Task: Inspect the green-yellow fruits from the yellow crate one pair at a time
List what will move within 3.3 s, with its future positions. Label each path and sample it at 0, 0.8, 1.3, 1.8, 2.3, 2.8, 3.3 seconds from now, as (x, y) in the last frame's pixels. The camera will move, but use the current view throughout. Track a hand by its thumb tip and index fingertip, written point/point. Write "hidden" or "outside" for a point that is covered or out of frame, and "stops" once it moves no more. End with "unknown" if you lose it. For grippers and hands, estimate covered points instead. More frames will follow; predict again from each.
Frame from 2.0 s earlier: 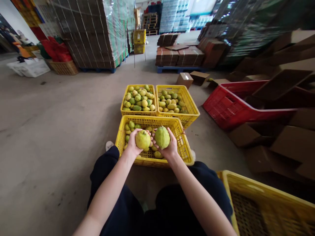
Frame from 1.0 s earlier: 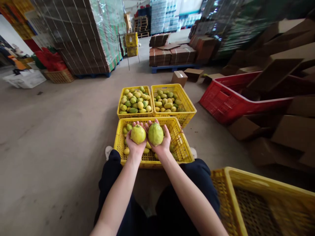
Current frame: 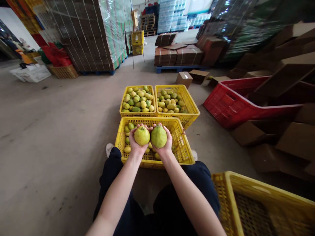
round yellow fruit: (142, 136) (141, 132) (137, 131) (138, 141) (139, 141) (142, 133) (141, 135)
bumpy green fruit: (158, 137) (159, 134) (164, 132) (167, 146) (169, 144) (164, 134) (161, 136)
left hand: (137, 128)/(138, 126) (135, 129)/(140, 124) (132, 126)/(134, 122) (131, 127)/(132, 134) (132, 128)/(133, 133) (137, 130)/(140, 124) (136, 130)/(138, 125)
right hand: (162, 126)/(160, 125) (164, 132)/(160, 127) (169, 129)/(165, 123) (169, 135)/(165, 137) (171, 133)/(167, 135) (169, 129)/(164, 125) (165, 130)/(159, 126)

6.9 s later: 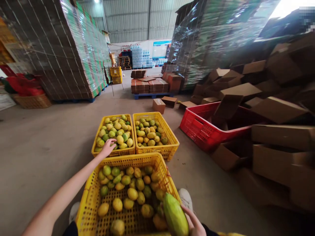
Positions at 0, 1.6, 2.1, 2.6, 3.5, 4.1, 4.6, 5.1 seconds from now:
smooth oval yellow fruit: hidden hidden hidden hidden hidden (164, 197) (180, 210) (173, 206)
left hand: (115, 144)/(116, 141) outside outside (107, 225)/(107, 230) (107, 227)/(107, 229) (124, 203)/(125, 195) (137, 189)/(135, 178) (138, 206)/(137, 190)

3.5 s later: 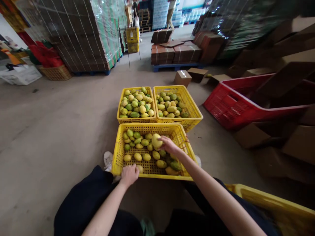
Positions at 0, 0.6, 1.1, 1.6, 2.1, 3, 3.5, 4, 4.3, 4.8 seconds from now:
smooth oval yellow fruit: hidden (193, 153) (207, 162) (199, 160) (193, 152) (168, 157) (162, 152) (162, 154) (165, 147) (165, 148)
left hand: (136, 168)/(135, 170) (146, 158)/(146, 153) (155, 151)/(154, 144) (156, 162)/(156, 152) unknown

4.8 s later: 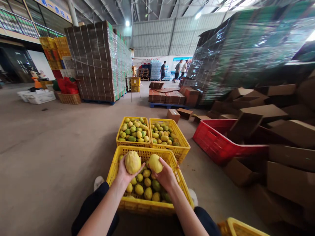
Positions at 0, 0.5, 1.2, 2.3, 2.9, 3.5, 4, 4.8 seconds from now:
smooth oval yellow fruit: (156, 163) (155, 161) (155, 162) (151, 160) (163, 162) (163, 161) (155, 167) (163, 172)
wrinkled yellow-green fruit: (133, 162) (132, 162) (133, 158) (131, 154) (136, 155) (131, 158) (129, 158) (124, 162)
left hand: (128, 154)/(132, 152) (129, 153)/(133, 151) (128, 149)/(132, 149) (123, 147)/(129, 146) (128, 150)/(132, 146) (125, 150)/(129, 151) (123, 149)/(127, 150) (119, 158)/(126, 156)
right hand: (157, 157)/(154, 159) (155, 162)/(158, 157) (151, 163)/(156, 156) (156, 160)/(152, 154) (166, 154)/(162, 156) (165, 154)/(161, 155) (159, 160)/(155, 160) (166, 165)/(159, 164)

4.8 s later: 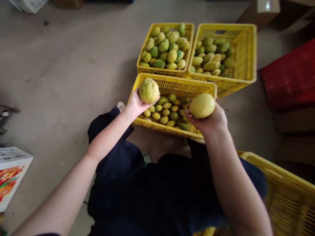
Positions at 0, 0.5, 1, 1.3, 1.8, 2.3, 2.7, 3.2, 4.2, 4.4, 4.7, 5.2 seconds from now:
smooth oval yellow fruit: (202, 106) (202, 109) (201, 108) (199, 107) (188, 100) (177, 101) (180, 98) (169, 96) (162, 87) (166, 88) (168, 90) (165, 90)
wrinkled yellow-green fruit: (149, 91) (137, 93) (150, 92) (152, 98) (153, 97) (163, 105) (171, 107) (168, 111) (192, 101) (191, 101) (189, 101) (189, 99)
left hand: (143, 86)/(152, 84) (132, 90)/(139, 87) (141, 85)/(148, 84) (145, 87)/(151, 88) (149, 85)/(157, 85) (159, 91)/(168, 91) (166, 95)/(177, 91) (166, 96)/(165, 98) (166, 96)/(172, 80) (165, 94)/(177, 85) (169, 98)/(178, 87) (176, 99)/(174, 81)
right hand: (211, 98)/(201, 97) (216, 99)/(197, 100) (209, 101)/(196, 99) (205, 98)/(194, 99) (197, 91)/(188, 93) (173, 103)/(183, 87) (165, 113)/(181, 87) (156, 122)/(165, 97) (178, 105)/(198, 90) (178, 105)/(199, 89) (176, 104)/(197, 91) (176, 103)/(196, 87)

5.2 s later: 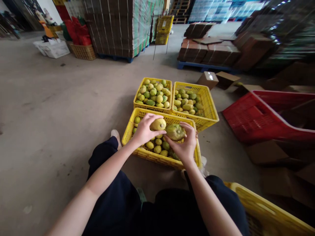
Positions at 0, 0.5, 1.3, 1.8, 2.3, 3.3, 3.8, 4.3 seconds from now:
smooth oval yellow fruit: (158, 125) (152, 121) (146, 127) (143, 127) (149, 128) (161, 129) (155, 129) (146, 127)
wrinkled yellow-green fruit: (175, 132) (174, 134) (176, 131) (170, 132) (170, 134) (181, 141) (172, 139) (167, 137)
left hand: (166, 132)/(164, 119) (147, 113)/(155, 115) (144, 119)/(152, 123) (140, 119)/(146, 122) (148, 120)/(150, 122) (160, 126)/(164, 123) (153, 124)/(156, 121) (142, 120)/(146, 119)
right hand: (166, 135)/(179, 125) (181, 131)/(171, 126) (181, 128)/(175, 125) (174, 125)/(169, 125) (176, 126)/(168, 129) (189, 136)/(184, 136) (179, 130)/(172, 134) (170, 128)/(164, 132)

